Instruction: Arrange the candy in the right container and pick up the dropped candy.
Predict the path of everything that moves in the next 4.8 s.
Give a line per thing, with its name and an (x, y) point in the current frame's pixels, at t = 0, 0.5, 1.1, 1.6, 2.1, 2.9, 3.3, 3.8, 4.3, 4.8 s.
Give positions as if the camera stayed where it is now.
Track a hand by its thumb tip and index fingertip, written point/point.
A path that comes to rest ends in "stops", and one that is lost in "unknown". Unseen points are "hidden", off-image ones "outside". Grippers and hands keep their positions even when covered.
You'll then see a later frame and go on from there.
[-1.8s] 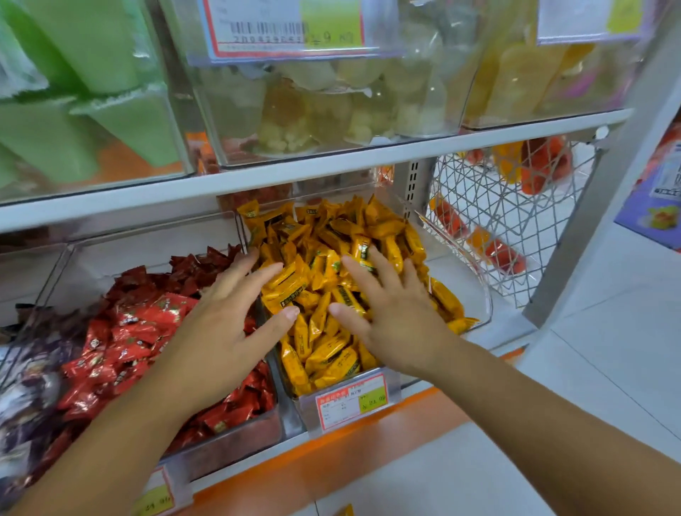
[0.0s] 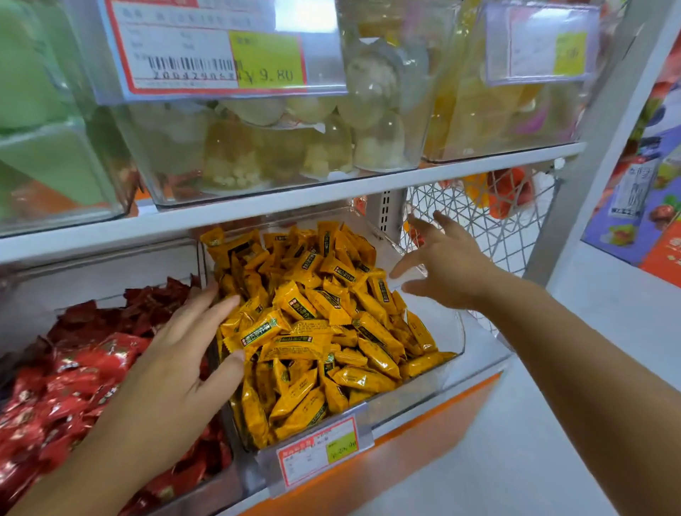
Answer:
red wrapped candy: hidden hidden (381, 272) (275, 324) (185, 302) hidden hidden hidden hidden hidden
pile of yellow wrapped candies: (314, 319) (314, 319) (314, 319) (314, 319) (300, 325) (295, 337) (312, 334) (308, 330) (316, 332) (318, 335)
left hand: (242, 354)/(248, 289) (243, 350)/(248, 287) (244, 350)/(245, 285) (285, 338)/(291, 300) (184, 297)/(171, 319) (212, 344)/(226, 293) (208, 350)/(230, 307) (204, 362)/(229, 305) (202, 367)/(228, 308) (201, 368)/(227, 307)

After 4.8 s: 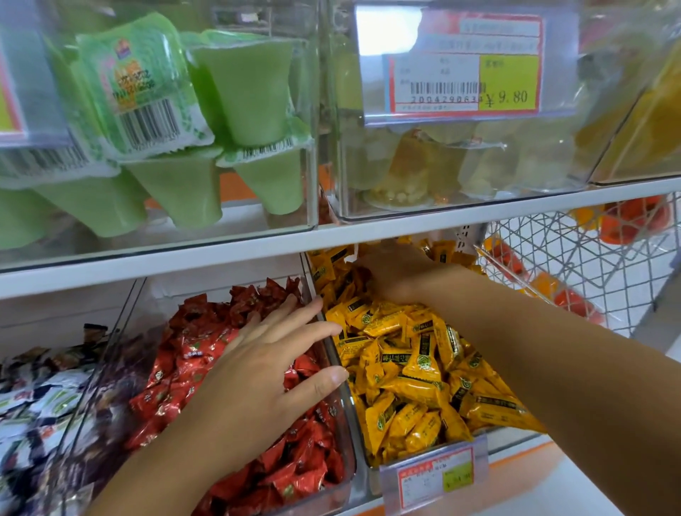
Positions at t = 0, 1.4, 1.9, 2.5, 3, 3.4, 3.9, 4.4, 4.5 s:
pile of yellow wrapped candies: (413, 351) (427, 351) (428, 348) (425, 348) (409, 357) (405, 353) (419, 353) (424, 353) (426, 354)
left hand: (344, 376)/(352, 316) (345, 406)/(359, 328) (344, 414)/(361, 330) (343, 412)/(360, 332) (348, 412)/(364, 336) (350, 411)/(364, 335) (352, 414)/(365, 338) (348, 410)/(364, 329) (351, 413)/(362, 333)
right hand: (367, 276)/(344, 266) (374, 281)/(366, 284) (420, 265)/(412, 273) (400, 274)/(399, 269) (330, 236)/(331, 241) (324, 290)/(328, 261) (357, 261)/(348, 256) (356, 314)/(346, 302) (359, 323)/(350, 309)

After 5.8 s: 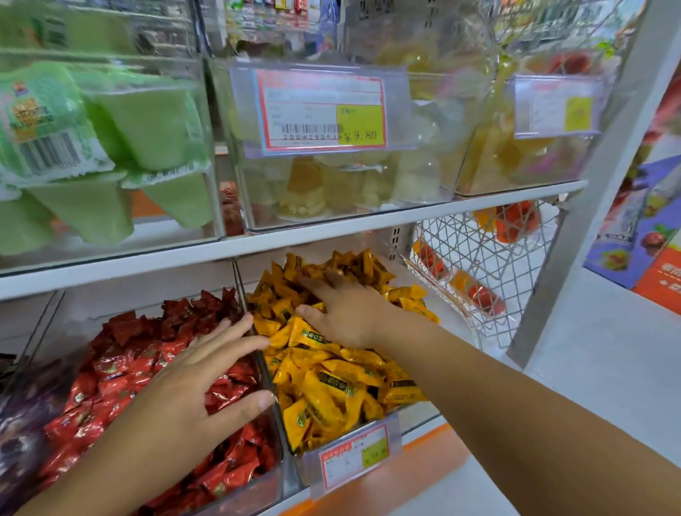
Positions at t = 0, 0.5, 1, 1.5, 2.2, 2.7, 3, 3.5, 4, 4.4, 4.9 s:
red wrapped candy: hidden hidden hidden hidden hidden (383, 281) (383, 281) (390, 274) (230, 272) hidden hidden
left hand: (274, 408)/(280, 327) (273, 406)/(278, 323) (271, 408)/(280, 328) (266, 411)/(273, 321) (260, 415)/(266, 317) (265, 409)/(271, 320) (268, 406)/(273, 320) (265, 409)/(277, 328) (266, 416)/(280, 342) (264, 452)/(283, 421) outside
right hand: (298, 305)/(300, 273) (329, 281)/(337, 267) (323, 288)/(335, 257) (389, 261)/(379, 261) (388, 288)/(381, 278) (388, 279)/(374, 271) (386, 289)/(375, 275) (392, 264)/(393, 268) (262, 267)/(264, 261) (352, 324)/(336, 320) outside

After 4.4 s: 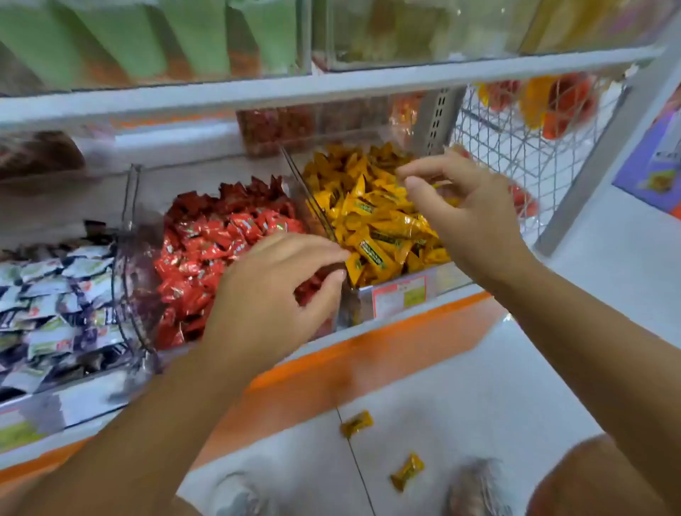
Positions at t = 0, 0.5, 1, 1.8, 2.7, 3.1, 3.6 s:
yellow wrapped candy: (356, 423) (356, 423) (362, 423) (389, 396) hidden hidden hidden
yellow wrapped candy: (406, 471) (406, 471) (411, 466) (405, 409) (421, 163) hidden hidden
pile of yellow wrapped candies: (375, 216) (375, 216) (375, 216) (375, 216) (375, 216) (375, 216) (389, 214)
left hand: (340, 269)/(349, 256) (369, 437)/(369, 416) (368, 460)/(371, 436) (389, 408)/(384, 396) (349, 248)/(340, 198) (346, 243)/(330, 190) (349, 242)/(333, 190)
right hand: (410, 179)/(397, 173) (410, 417)/(403, 414) (403, 471)/(417, 459) (406, 391)/(393, 394) (404, 179)/(413, 157) (348, 254)/(345, 196) (339, 217)/(347, 178)

